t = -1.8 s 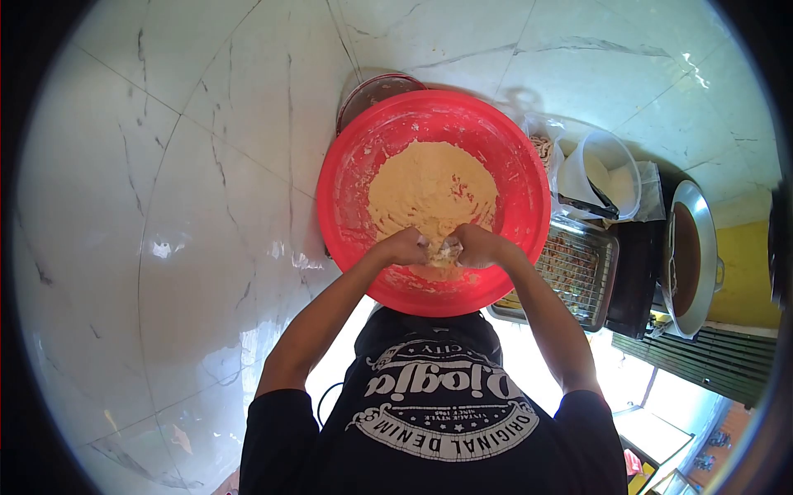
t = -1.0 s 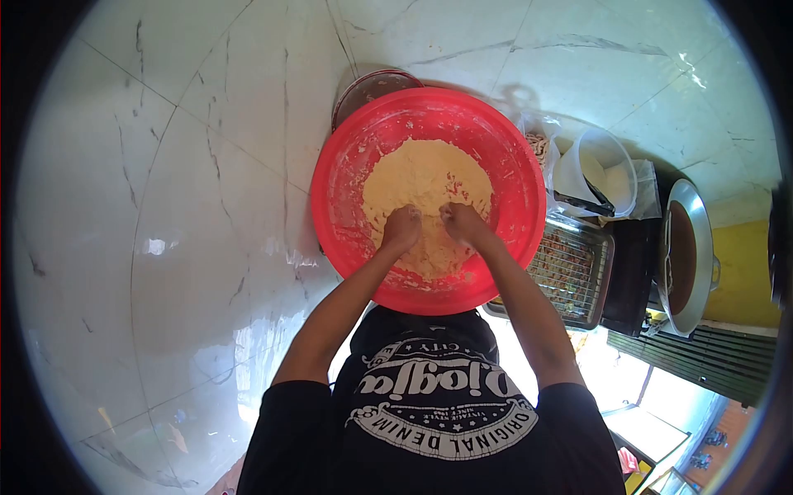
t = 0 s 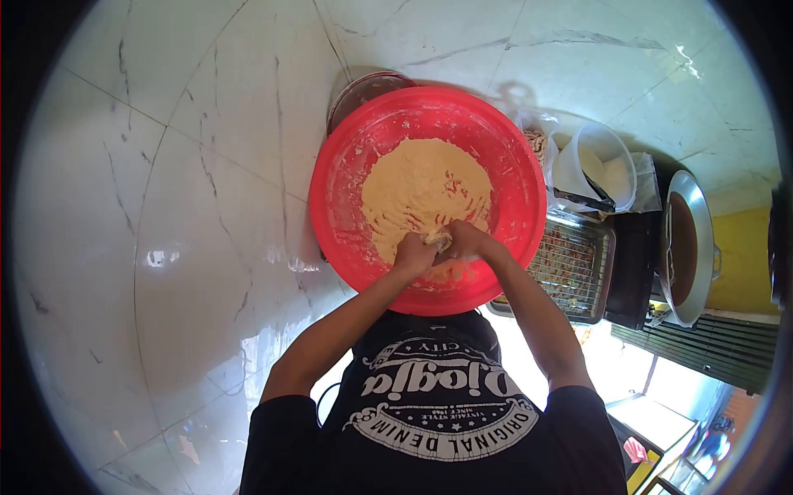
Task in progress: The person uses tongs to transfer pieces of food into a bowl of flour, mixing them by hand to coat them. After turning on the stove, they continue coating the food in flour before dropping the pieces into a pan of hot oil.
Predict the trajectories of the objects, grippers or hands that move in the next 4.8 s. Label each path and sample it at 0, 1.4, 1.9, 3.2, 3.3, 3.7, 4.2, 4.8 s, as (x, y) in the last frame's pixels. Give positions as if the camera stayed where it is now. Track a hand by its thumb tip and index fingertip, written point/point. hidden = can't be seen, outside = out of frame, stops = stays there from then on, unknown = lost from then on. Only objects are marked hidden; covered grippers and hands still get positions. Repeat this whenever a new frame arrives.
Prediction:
left hand: (441, 240)/(435, 244) (427, 211)/(425, 223) (415, 227)/(417, 238) (419, 218)/(422, 234) (420, 216)/(419, 228) (432, 232)/(425, 244) (444, 237)/(442, 242) (422, 231)/(414, 242)
right hand: (440, 260)/(440, 246) (444, 219)/(449, 220) (448, 246)/(460, 242) (443, 219)/(448, 235) (445, 216)/(451, 228) (447, 237)/(451, 241) (439, 252)/(442, 246) (453, 236)/(450, 233)

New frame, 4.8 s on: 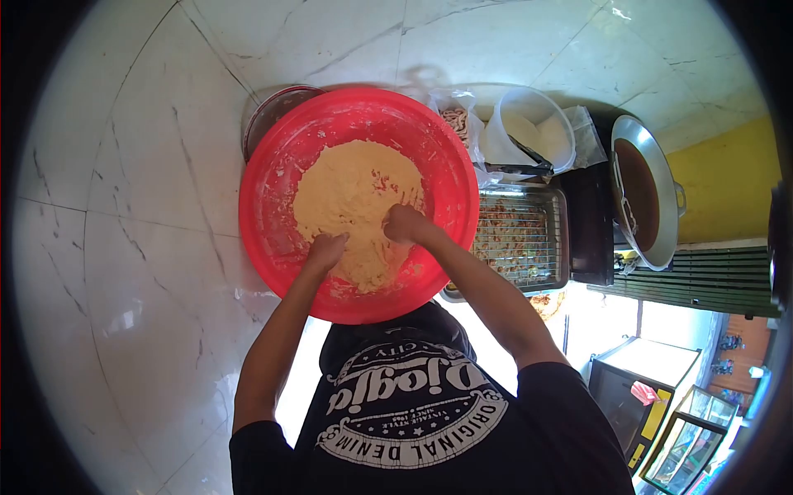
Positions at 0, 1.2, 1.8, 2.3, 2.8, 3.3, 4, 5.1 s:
bunch of flour-coated food strips: (365, 247) (376, 254) (374, 240) (380, 262) (369, 238) (379, 259) (370, 244) (369, 246)
left hand: (356, 238)/(351, 250) (356, 246)/(358, 261) (369, 259)/(370, 248) (367, 230)/(377, 245) (358, 212)/(359, 229) (362, 238)/(367, 257) (367, 250)/(362, 245) (350, 258)/(347, 246)
right hand: (388, 235)/(386, 233) (383, 240)/(398, 240) (392, 243)/(382, 240) (373, 238)/(382, 245) (369, 222)/(376, 225) (372, 253)/(388, 252) (388, 251)/(384, 235) (374, 222)/(378, 217)

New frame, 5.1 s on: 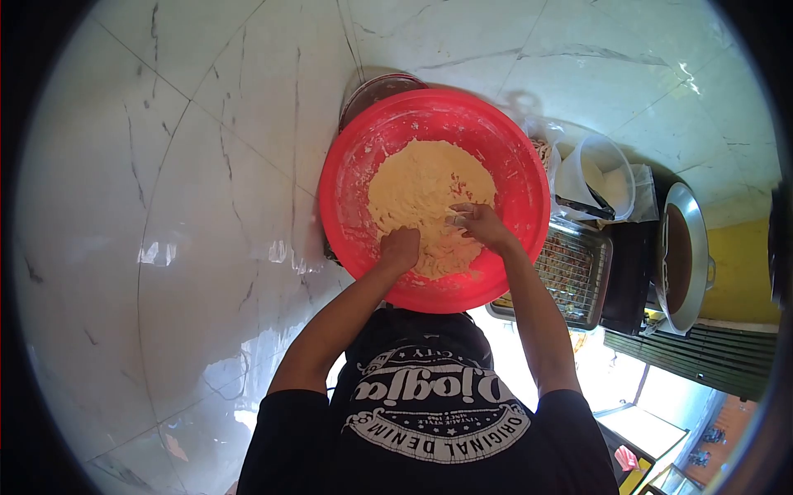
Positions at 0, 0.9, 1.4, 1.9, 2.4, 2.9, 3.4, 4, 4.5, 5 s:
bunch of flour-coated food strips: (435, 241) (442, 191) (400, 179) (450, 249) (439, 237) (434, 198) (422, 191) (438, 251) stops
left hand: (411, 249)/(411, 237) (428, 191)/(408, 196) (401, 191)/(392, 197) (437, 260)/(441, 242) (432, 241)/(425, 235) (416, 195)/(404, 197) (414, 188)/(401, 192) (432, 271)/(426, 245) (427, 251)/(420, 237) (426, 257)/(413, 245)
right hand: (450, 220)/(452, 217) (453, 175)/(464, 174) (404, 164)/(410, 158) (470, 250)/(469, 243) (462, 236)/(466, 229) (456, 183)/(461, 185) (432, 181)/(437, 183) (445, 263)/(453, 254) (456, 237)/(463, 239) (451, 230)/(458, 236)

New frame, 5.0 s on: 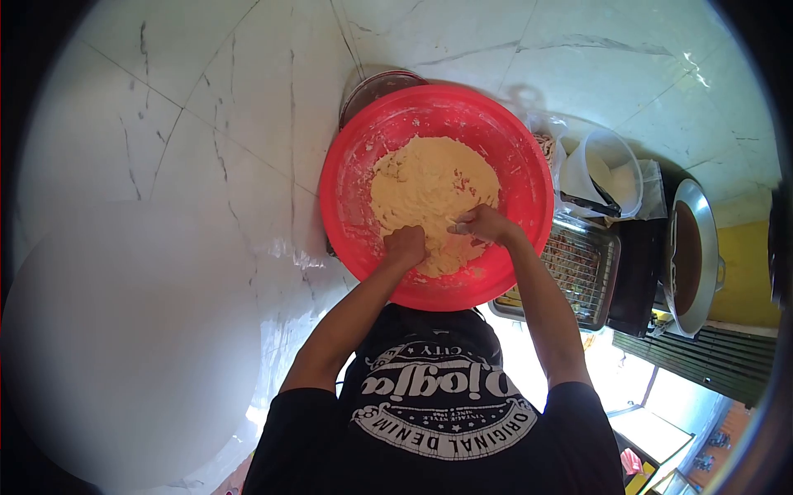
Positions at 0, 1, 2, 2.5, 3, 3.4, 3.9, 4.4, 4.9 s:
bunch of flour-coated food strips: (440, 243) (433, 205) (426, 198) (434, 236) (445, 243) (433, 246) (435, 203) stops
left hand: (428, 254)/(415, 242) (416, 201)/(404, 202) (414, 198)/(403, 203) (426, 255)/(417, 234) (430, 248)/(421, 239) (420, 240)/(408, 233) (417, 198)/(406, 191) (429, 208)/(400, 211) (418, 199)/(385, 201)
right hand: (452, 227)/(459, 233) (450, 195)/(452, 198) (443, 187)/(442, 192) (443, 222)/(449, 220) (463, 259)/(467, 251) (447, 255)/(451, 242) (458, 198)/(464, 198) (456, 202)/(467, 205) (467, 190)/(466, 200)

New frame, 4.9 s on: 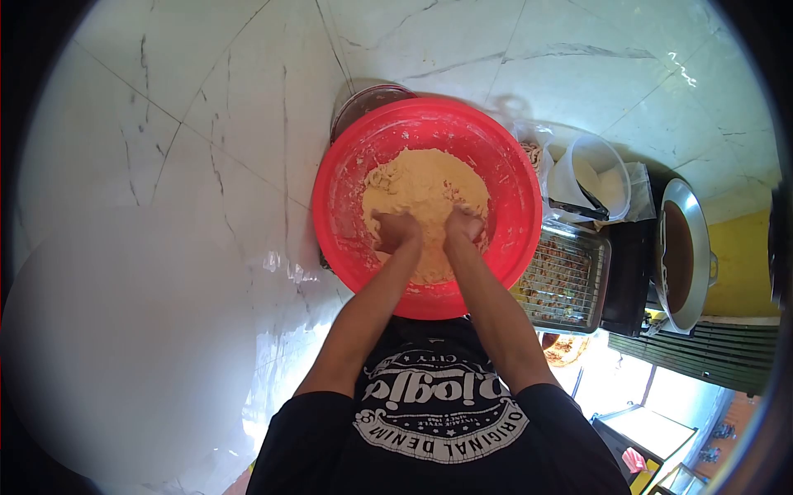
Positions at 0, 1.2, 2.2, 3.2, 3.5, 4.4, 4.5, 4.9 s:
bunch of flour-coated food strips: (429, 218) (425, 243) (436, 236) (428, 203) (428, 200) (430, 204) (430, 200) (409, 194)
left hand: (409, 211)/(377, 213) (407, 257)/(404, 235) (418, 235)/(410, 234) (409, 198)/(404, 192) (405, 198)/(390, 197) (412, 198)/(398, 197) (410, 197)/(396, 197) (402, 197)/(393, 201)
right hand: (457, 200)/(456, 210) (440, 251)/(450, 238) (457, 235)/(460, 218) (446, 197)/(448, 202) (452, 185)/(453, 189) (451, 192)/(453, 198) (451, 193)/(454, 199) (420, 180)/(420, 187)

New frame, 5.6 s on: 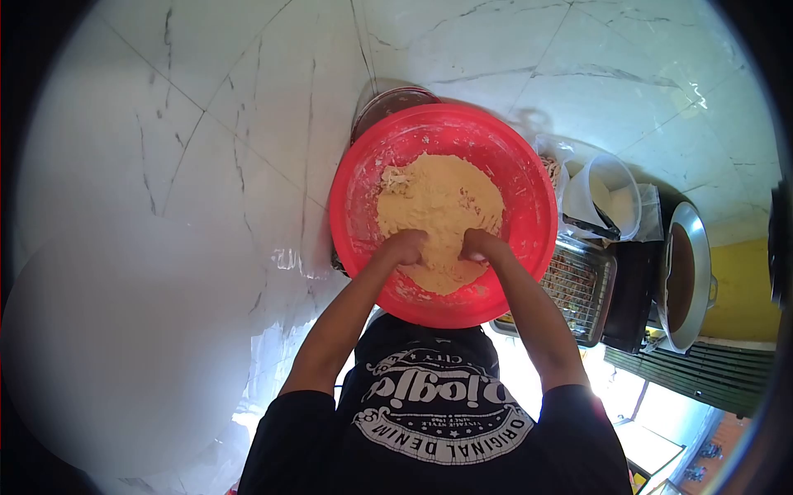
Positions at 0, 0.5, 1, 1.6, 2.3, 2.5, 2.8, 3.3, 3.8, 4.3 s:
bunch of flour-coated food strips: (442, 252) (447, 252) (442, 230) (446, 219) (441, 214) (432, 209) (389, 173) (396, 178) stops
left hand: (420, 264)/(424, 234) (434, 263)/(427, 250) (436, 239)/(428, 233) (443, 210)/(424, 206) (438, 206)/(426, 207) (429, 202)/(420, 206) (390, 174)/(380, 168) (417, 239)/(407, 224) (436, 252)/(425, 234) (491, 278)/(472, 263)
right hand: (460, 259)/(471, 257) (462, 260)/(467, 250) (458, 234)/(463, 232) (472, 214)/(474, 221) (462, 210)/(462, 215) (444, 204)/(445, 210) (405, 172)/(410, 171) (457, 246)/(454, 246) (491, 252)/(489, 253) (693, 252)/(687, 247)

